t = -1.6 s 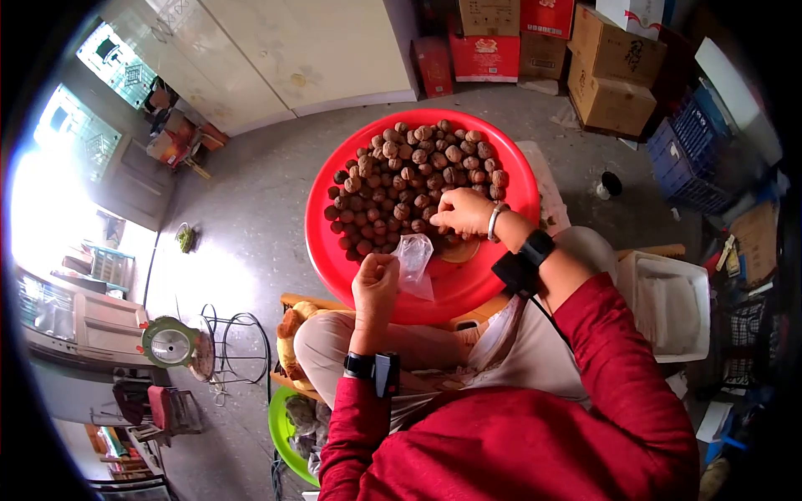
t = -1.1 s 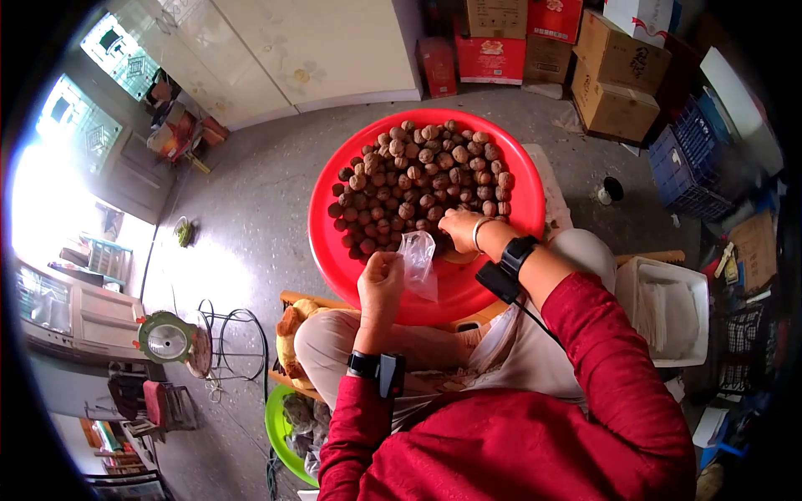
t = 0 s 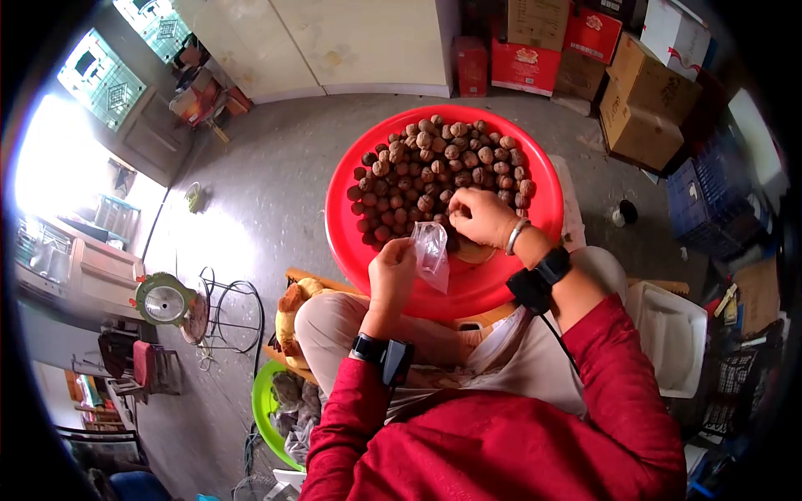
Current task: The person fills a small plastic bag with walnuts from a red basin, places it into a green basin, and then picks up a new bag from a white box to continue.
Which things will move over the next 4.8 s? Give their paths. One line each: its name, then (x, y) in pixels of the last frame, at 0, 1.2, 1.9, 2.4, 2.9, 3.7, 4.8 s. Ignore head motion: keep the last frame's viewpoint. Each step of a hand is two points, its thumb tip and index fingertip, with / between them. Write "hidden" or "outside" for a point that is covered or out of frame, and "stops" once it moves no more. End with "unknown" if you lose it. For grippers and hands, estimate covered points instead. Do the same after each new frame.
brown walnut: (462, 213) (448, 228) hidden hidden hidden hidden hidden
right hand: (454, 215)/(455, 207) (431, 241)/(428, 227) (447, 271)/(434, 269) (488, 221)/(484, 218) (500, 247)/(495, 237) (469, 235)/(469, 225) (447, 266)/(446, 258)

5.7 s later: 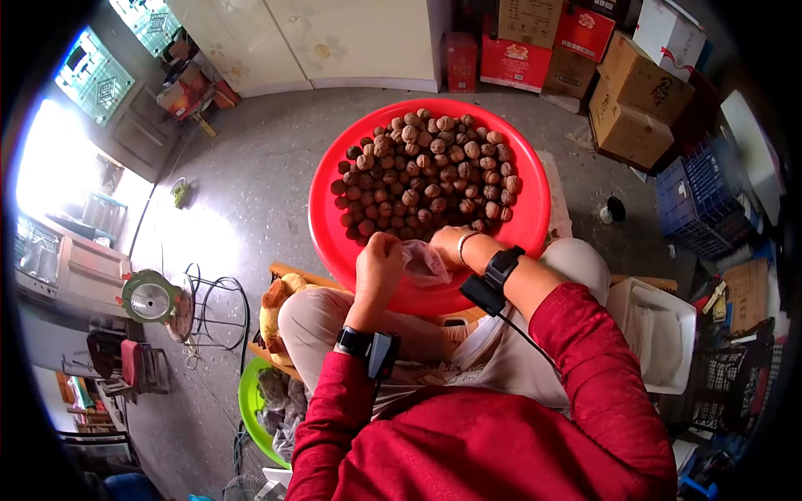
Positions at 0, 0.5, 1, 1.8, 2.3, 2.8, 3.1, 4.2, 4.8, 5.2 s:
brown walnut: hidden hidden hidden (424, 238) (420, 261) hidden hidden hidden hidden hidden
brown walnut: hidden hidden hidden hidden (440, 228) (424, 257) (419, 260) (420, 262) hidden hidden
right hand: (443, 259)/(440, 253) (440, 255)/(431, 251) (457, 268)/(453, 268) (425, 245)/(417, 225) (432, 237)/(432, 227) (422, 236)/(422, 225) (459, 236)/(461, 226) (458, 249)/(460, 236) (422, 232)/(432, 229) (433, 230)/(432, 221)

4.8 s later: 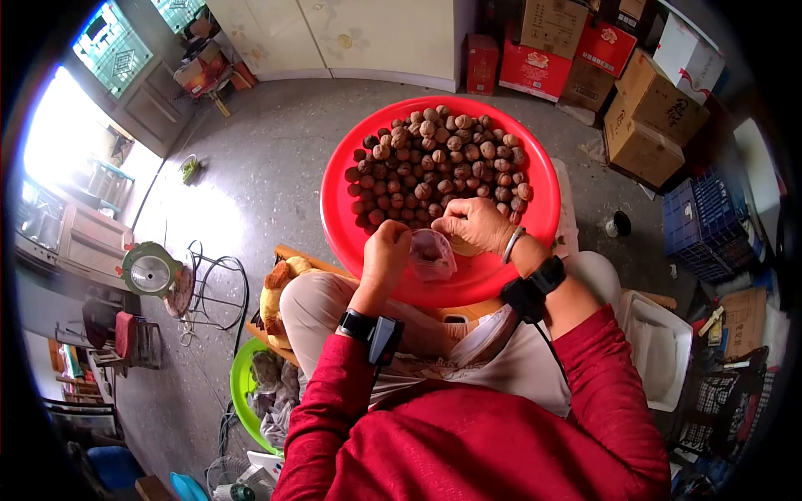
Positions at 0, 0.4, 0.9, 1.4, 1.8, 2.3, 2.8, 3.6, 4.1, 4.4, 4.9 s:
brown walnut: hidden hidden hidden hidden hidden hidden (458, 217) (456, 220) (434, 247) stops
right hand: (434, 224)/(443, 222) (444, 223)/(444, 214) (452, 208)/(453, 200) (482, 237)/(474, 227) (481, 256)/(468, 244) (484, 268)/(479, 258) (444, 226)/(449, 216) (445, 228)/(444, 218) (431, 238)/(428, 225) (457, 206)/(462, 199) (482, 193)/(484, 185)

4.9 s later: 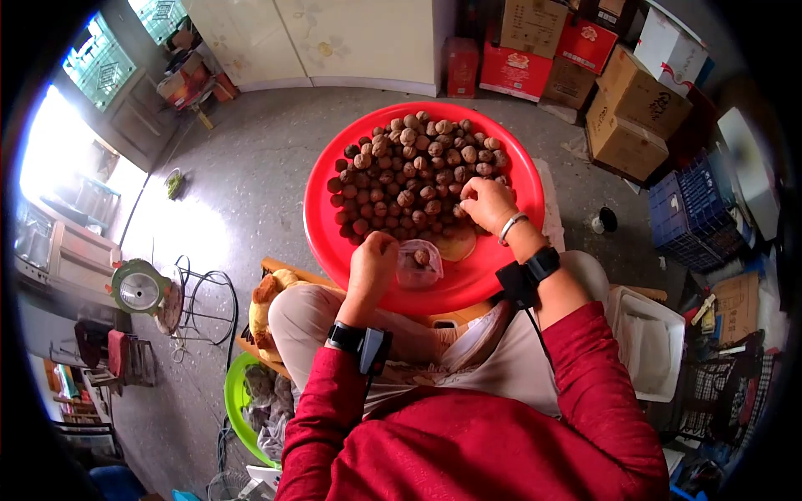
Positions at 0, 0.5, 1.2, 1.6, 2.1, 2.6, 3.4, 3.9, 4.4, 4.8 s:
brown walnut: hidden hidden hidden hidden (437, 217) (420, 257) hidden hidden hidden hidden
brown walnut: hidden hidden hidden hidden (460, 214) (448, 226) (421, 255) stops
right hand: (464, 198)/(467, 190) (505, 180)/(505, 173) (501, 216)/(496, 197) (495, 216)/(494, 198) (448, 225)/(444, 204) (441, 233)/(436, 219) (462, 194)/(462, 187) (489, 221)/(477, 216) (492, 239)/(485, 231) (484, 237)/(470, 229)

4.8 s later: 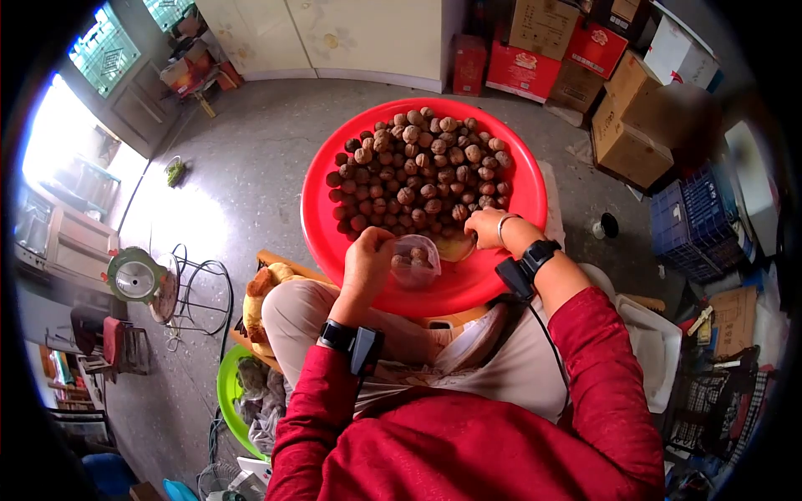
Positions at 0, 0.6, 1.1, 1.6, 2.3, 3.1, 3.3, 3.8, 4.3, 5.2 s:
brown walnut: hidden hidden hidden hidden hidden hidden hidden (446, 219) (442, 218) (405, 253)
right hand: (484, 239)/(470, 230) (481, 265)/(468, 254) (448, 266)/(436, 246) (433, 261)/(426, 248) (456, 272)/(454, 270) (461, 265)/(462, 264) (461, 265)/(463, 263) (447, 231)/(444, 223) (431, 230)/(430, 218) (420, 254)/(437, 232)

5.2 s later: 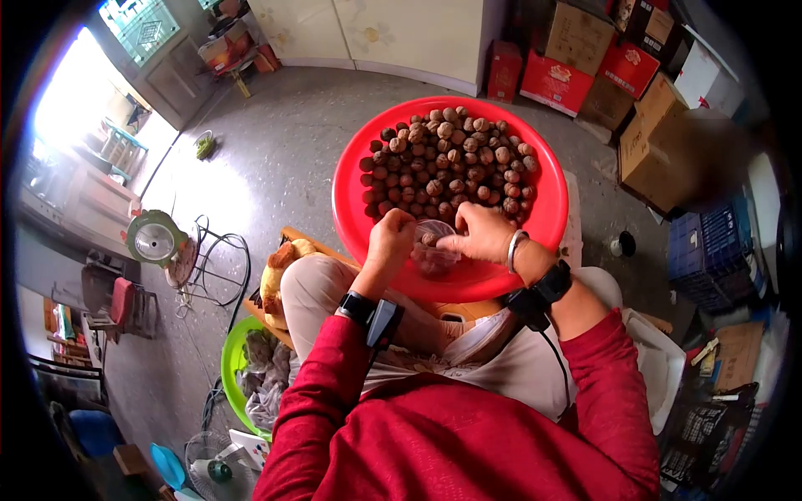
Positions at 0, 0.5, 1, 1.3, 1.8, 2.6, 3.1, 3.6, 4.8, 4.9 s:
small clear plastic bag: (434, 247) (442, 248) (449, 255) (447, 256) (444, 259) (295, 245) (206, 377) (236, 398) (236, 384) (224, 383)
left hand: (412, 218)/(410, 217) (405, 220)/(402, 216) (432, 241)/(430, 231) (428, 241)/(425, 236) (431, 246)/(425, 238) (253, 234)/(254, 239) (194, 378)/(196, 381) (221, 403)/(222, 405) (226, 388)/(227, 381) (216, 388)/(215, 379)
right hand: (444, 242)/(461, 223) (466, 232)/(468, 229) (467, 235)/(467, 230) (464, 233)/(464, 229) (457, 237)/(457, 235) (479, 221)/(478, 218) (477, 229)/(477, 225) (472, 233)/(471, 229) stops

